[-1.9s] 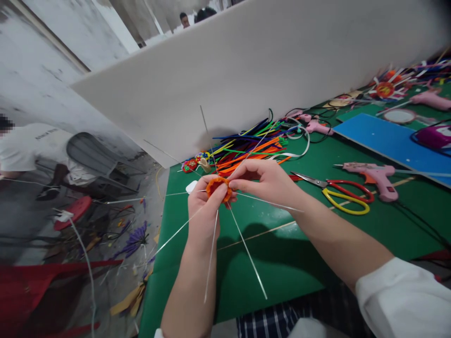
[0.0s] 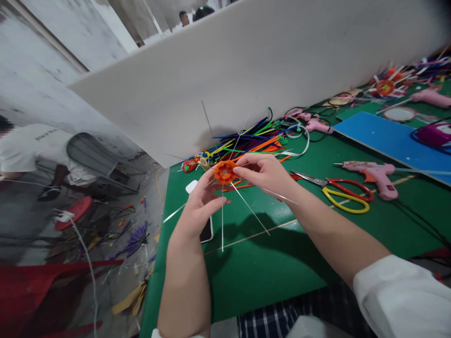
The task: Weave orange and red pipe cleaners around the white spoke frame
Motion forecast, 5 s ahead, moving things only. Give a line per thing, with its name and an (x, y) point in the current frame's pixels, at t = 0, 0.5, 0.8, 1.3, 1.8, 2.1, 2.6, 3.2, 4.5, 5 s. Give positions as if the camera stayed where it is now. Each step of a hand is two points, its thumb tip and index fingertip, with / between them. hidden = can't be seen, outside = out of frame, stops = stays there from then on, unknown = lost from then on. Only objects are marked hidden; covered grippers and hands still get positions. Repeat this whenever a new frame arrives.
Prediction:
white spoke frame with orange and red pipe cleaner weave: (225, 173) (230, 186) (229, 188) (227, 186) (223, 182) (219, 193) (230, 183) (228, 188) (222, 197) (224, 198)
left hand: (227, 195)/(222, 167) (230, 189)/(227, 181) (229, 187)/(224, 183) (236, 193)/(235, 180) (218, 188)/(222, 183) (214, 192)/(217, 183) (169, 176)/(162, 166) (237, 203)/(223, 172) (228, 195)/(227, 190) (222, 189)/(223, 190)
right hand: (235, 170)/(232, 174) (239, 182)/(239, 187) (238, 184)/(239, 189) (238, 184)/(244, 190) (240, 180)/(230, 179) (241, 192)/(230, 187) (246, 189)/(245, 190) (243, 197)/(242, 197) (245, 199)/(249, 206) (244, 199)/(248, 207)

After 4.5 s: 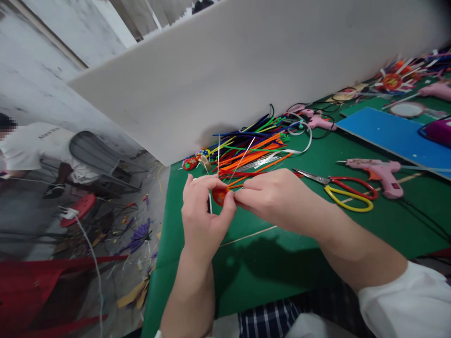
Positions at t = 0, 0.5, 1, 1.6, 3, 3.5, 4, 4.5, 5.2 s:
white spoke frame with orange and red pipe cleaner weave: (222, 195) (223, 197) (223, 199) (224, 202) (224, 193) (228, 186) (231, 188) (236, 193) (236, 197)
left hand: (228, 193)/(227, 189) (221, 188)/(222, 188) (224, 189)/(223, 191) (218, 195)/(224, 186) (205, 191)/(207, 178) (219, 202)/(226, 180) (228, 198)/(237, 185) (199, 204)/(215, 186) (238, 193)/(230, 185)
right hand: (246, 198)/(249, 205) (244, 198)/(248, 206) (245, 200)/(248, 207) (245, 201)/(249, 208) (241, 197)/(240, 197) (241, 191)/(245, 195) (244, 192)/(226, 190) (243, 185)/(238, 187) (242, 187)/(238, 188)

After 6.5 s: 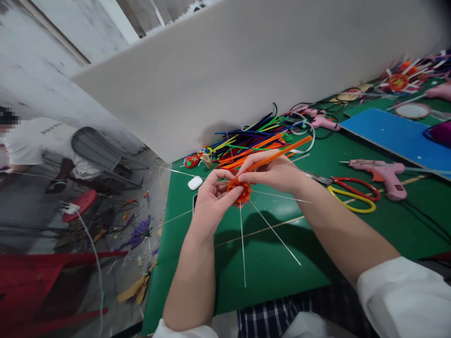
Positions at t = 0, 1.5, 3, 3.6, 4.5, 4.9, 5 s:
white spoke frame with orange and red pipe cleaner weave: (240, 192) (244, 197) (249, 201) (252, 201) (248, 202) stops
left hand: (243, 187)/(233, 180) (246, 187)/(239, 191) (253, 195)/(247, 196) (256, 198)/(249, 196) (252, 199)/(251, 193) (252, 199)/(250, 198) (252, 199)/(248, 197)
right hand: (239, 179)/(239, 178) (257, 187)/(250, 189) (255, 197)/(252, 193) (255, 194)/(254, 194) (251, 195)/(248, 194) stops

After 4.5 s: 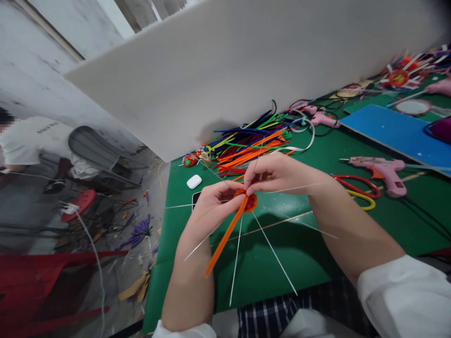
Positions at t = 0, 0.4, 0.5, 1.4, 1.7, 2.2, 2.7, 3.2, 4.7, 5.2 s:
white spoke frame with orange and red pipe cleaner weave: (247, 201) (247, 202) (246, 202) (249, 205) (248, 205) (249, 206) (250, 209) (252, 233) (240, 203) (240, 193)
left hand: (251, 198)/(250, 192) (251, 198)/(249, 196) (251, 198)/(247, 195) (255, 201)/(250, 199) (252, 199)/(250, 201) (252, 200)/(250, 204) (253, 202)/(252, 205) (256, 225)/(257, 221) (245, 194)/(239, 197) (241, 186)/(238, 188)
right hand: (249, 194)/(247, 193) (249, 195)/(247, 195) (248, 194)/(247, 194) (250, 200)/(247, 200) (251, 195)/(244, 197) (248, 198)/(238, 203) (252, 187)/(235, 184) (253, 195)/(238, 197) (247, 188)/(246, 190) (246, 182)/(246, 186)

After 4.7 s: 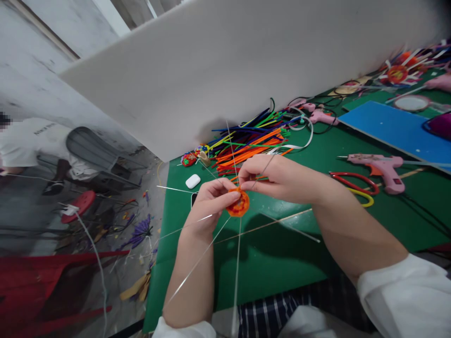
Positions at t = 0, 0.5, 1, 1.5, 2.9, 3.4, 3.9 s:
white spoke frame with orange and red pipe cleaner weave: (237, 203) (238, 193) (235, 190) (237, 190) (290, 198) (297, 207) (304, 215)
left hand: (243, 193)/(237, 196) (238, 185)/(236, 187) (235, 183)/(233, 185) (237, 182)/(236, 183) unknown
right hand: (244, 187)/(244, 189) (244, 181)/(244, 185) (247, 185)/(239, 183) (241, 182)/(242, 183) (300, 201)/(303, 205) unknown

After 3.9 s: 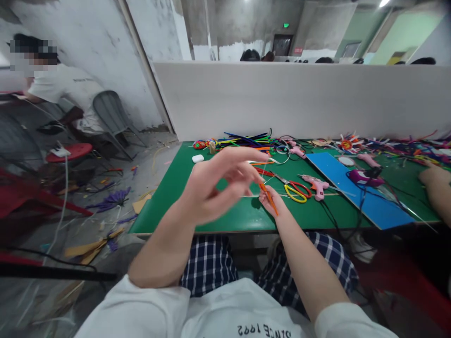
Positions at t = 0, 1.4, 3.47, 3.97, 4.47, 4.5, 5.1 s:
white spoke frame with orange and red pipe cleaner weave: (263, 188) (251, 204) (250, 206) (250, 206) (250, 205) (251, 205) (253, 202)
left hand: (240, 171)/(242, 157) (256, 200)/(255, 199) unknown
right hand: (264, 183)/(261, 186) (257, 199)/(257, 201) (255, 203)/(254, 205) (255, 203)/(255, 205) (256, 202)/(257, 205) (257, 202)/(257, 204) (259, 200)/(259, 201)

